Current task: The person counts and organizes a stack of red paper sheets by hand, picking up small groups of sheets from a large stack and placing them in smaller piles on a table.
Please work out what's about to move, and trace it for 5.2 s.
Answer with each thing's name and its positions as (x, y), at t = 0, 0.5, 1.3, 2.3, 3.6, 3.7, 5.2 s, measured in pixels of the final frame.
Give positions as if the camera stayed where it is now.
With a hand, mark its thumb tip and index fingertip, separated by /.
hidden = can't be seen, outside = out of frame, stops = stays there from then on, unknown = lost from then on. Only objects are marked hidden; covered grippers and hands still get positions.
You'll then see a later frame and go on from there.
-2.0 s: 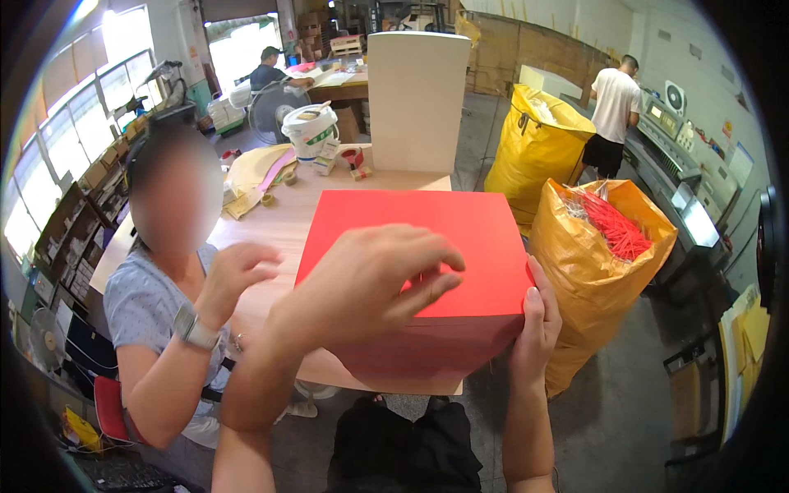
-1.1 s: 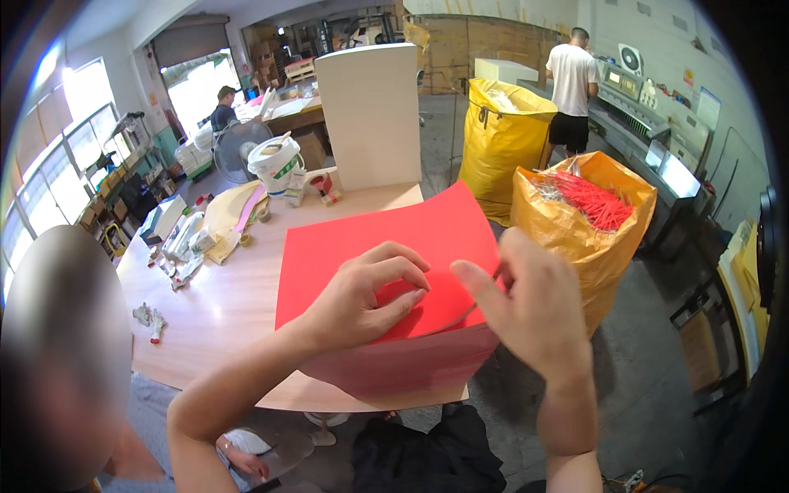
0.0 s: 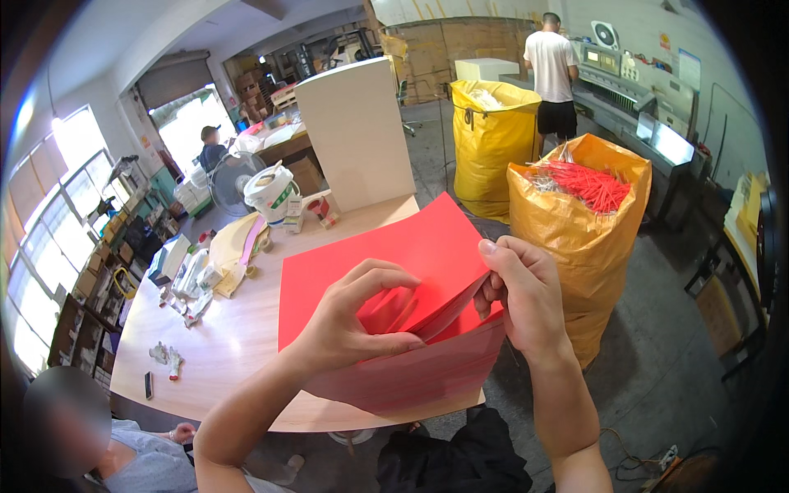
bunch of red paper sheets: (388, 253) (388, 267) (390, 258) (391, 264) (354, 266) (354, 267) (373, 258)
left hand: (419, 343)/(415, 284) (404, 325)/(428, 279) (419, 343)/(421, 294) (425, 334)/(427, 295) (442, 331)/(433, 294) (443, 331)/(435, 292) (424, 338)/(431, 288)
right hand: (487, 236)/(491, 280) (475, 245)/(490, 282) (500, 260)/(512, 289) (433, 359)/(436, 323) (494, 310)/(503, 305) (501, 306)/(517, 307) (492, 240)/(497, 285)

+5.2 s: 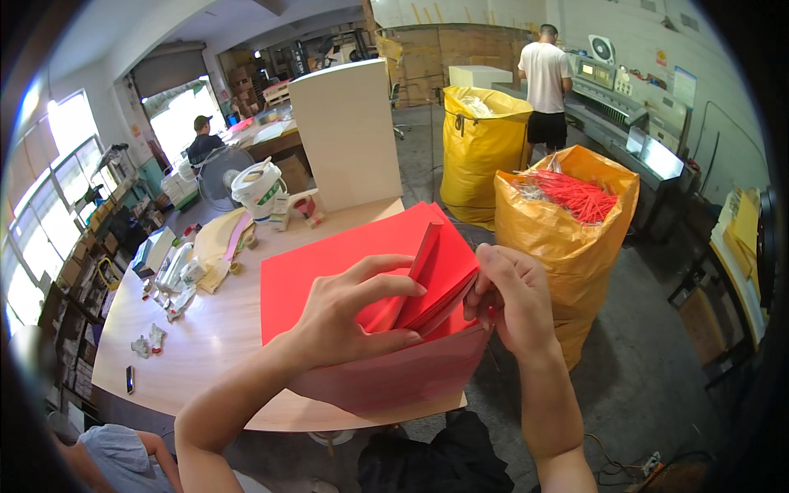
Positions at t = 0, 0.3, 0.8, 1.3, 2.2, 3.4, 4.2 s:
left hand: (410, 339)/(418, 289) (397, 311)/(425, 279) (418, 337)/(426, 288) (416, 335)/(426, 285) (417, 326)/(419, 271) (426, 343)/(436, 290) (420, 334)/(438, 289)
right hand: (481, 244)/(484, 288) (462, 256)/(471, 289) (470, 249)/(478, 284) (485, 289)/(497, 299) (442, 340)/(444, 320) (477, 253)/(482, 293) (478, 255)/(484, 294)

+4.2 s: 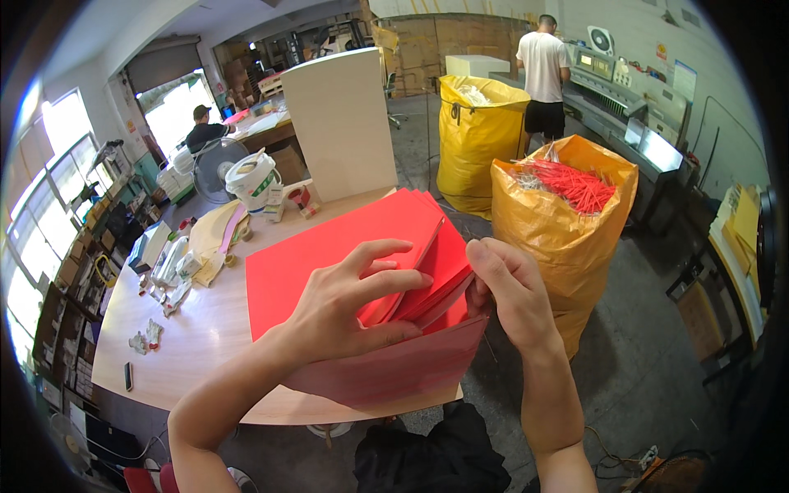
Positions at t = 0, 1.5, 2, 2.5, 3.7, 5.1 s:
left hand: (411, 328)/(427, 281) (414, 332)/(439, 261) (420, 315)/(423, 253) (405, 302)/(439, 278) (406, 318)/(436, 277) (414, 330)/(443, 261)
right hand: (469, 246)/(476, 286) (432, 349)/(426, 320) (484, 298)/(506, 303) (465, 253)/(481, 285) (476, 254)/(480, 295) (441, 354)/(429, 321)

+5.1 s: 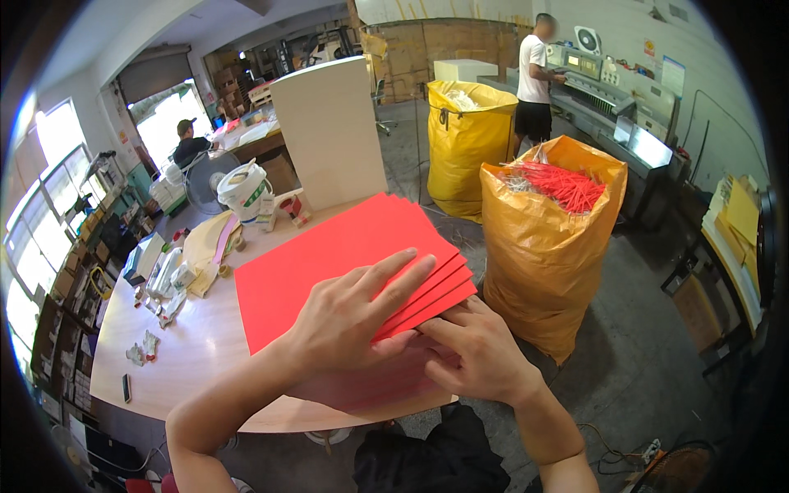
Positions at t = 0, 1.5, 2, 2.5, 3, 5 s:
bunch of red paper sheets: (351, 255) (336, 253) (338, 251) (339, 251) (340, 250) (236, 324)
left hand: (405, 334)/(430, 265) (416, 340)/(425, 286) (405, 328)/(426, 285) (401, 326)/(420, 291) (407, 332)/(423, 292) (321, 380)/(307, 374)
right hand: (432, 356)/(419, 325) (459, 252)/(467, 288) (463, 258)/(470, 293) (456, 260)/(459, 290) (461, 265)/(465, 296) unknown

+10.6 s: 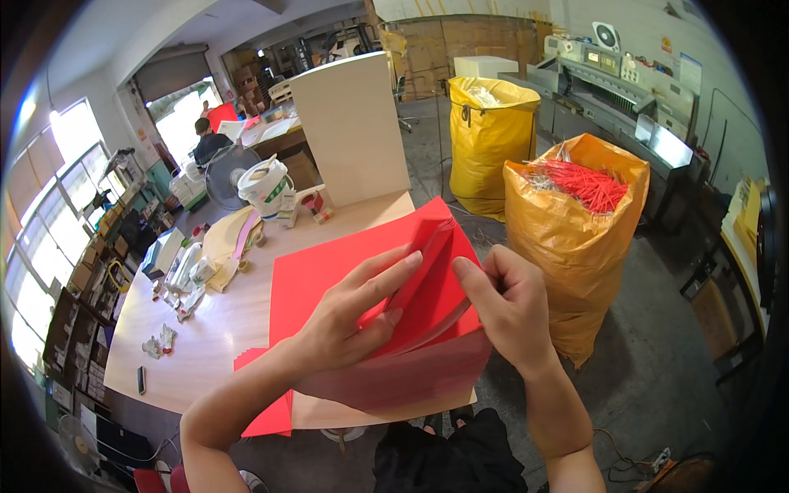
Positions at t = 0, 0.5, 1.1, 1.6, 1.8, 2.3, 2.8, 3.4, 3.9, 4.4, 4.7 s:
bunch of red paper sheets: (376, 265) (378, 264) (373, 262) (377, 263) (378, 265) (380, 270) (387, 265) (379, 266) (376, 268) (381, 271) (397, 288)
left hand: (405, 325)/(425, 284) (416, 345)/(424, 302) (414, 336)/(427, 304) (417, 343)/(427, 300) (415, 342)/(426, 298) (426, 345)/(450, 279) (422, 340)/(435, 289) (419, 338)/(426, 311) (428, 346)/(429, 315) (426, 348)/(425, 320) (340, 331)/(335, 278)
right hand: (469, 257)/(483, 295) (474, 253)/(483, 290) (480, 250)/(487, 288) (504, 253)/(497, 297) (502, 274)/(507, 298) (442, 359)/(436, 330) (436, 356)/(433, 328) (495, 285)/(498, 291) (494, 295)/(500, 304) (495, 295)/(501, 302) (498, 325)/(507, 287)

